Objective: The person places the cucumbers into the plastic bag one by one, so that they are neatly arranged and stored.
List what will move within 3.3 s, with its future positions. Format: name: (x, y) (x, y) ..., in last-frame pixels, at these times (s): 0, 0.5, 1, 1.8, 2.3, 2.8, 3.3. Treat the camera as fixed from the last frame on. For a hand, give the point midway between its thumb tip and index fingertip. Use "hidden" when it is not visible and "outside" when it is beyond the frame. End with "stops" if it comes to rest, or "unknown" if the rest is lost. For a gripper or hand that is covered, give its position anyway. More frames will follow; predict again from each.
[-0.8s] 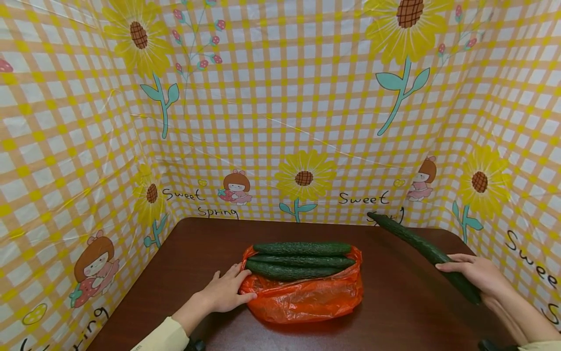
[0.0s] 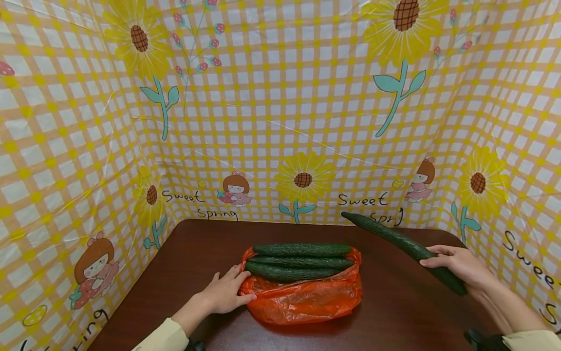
long dark green cucumber: (408, 247) (389, 244) (371, 242) (341, 244) (320, 249) (303, 252) (298, 256)
right hand: (435, 252) (415, 250) (397, 247) (370, 247) (352, 248) (335, 249) (329, 255)

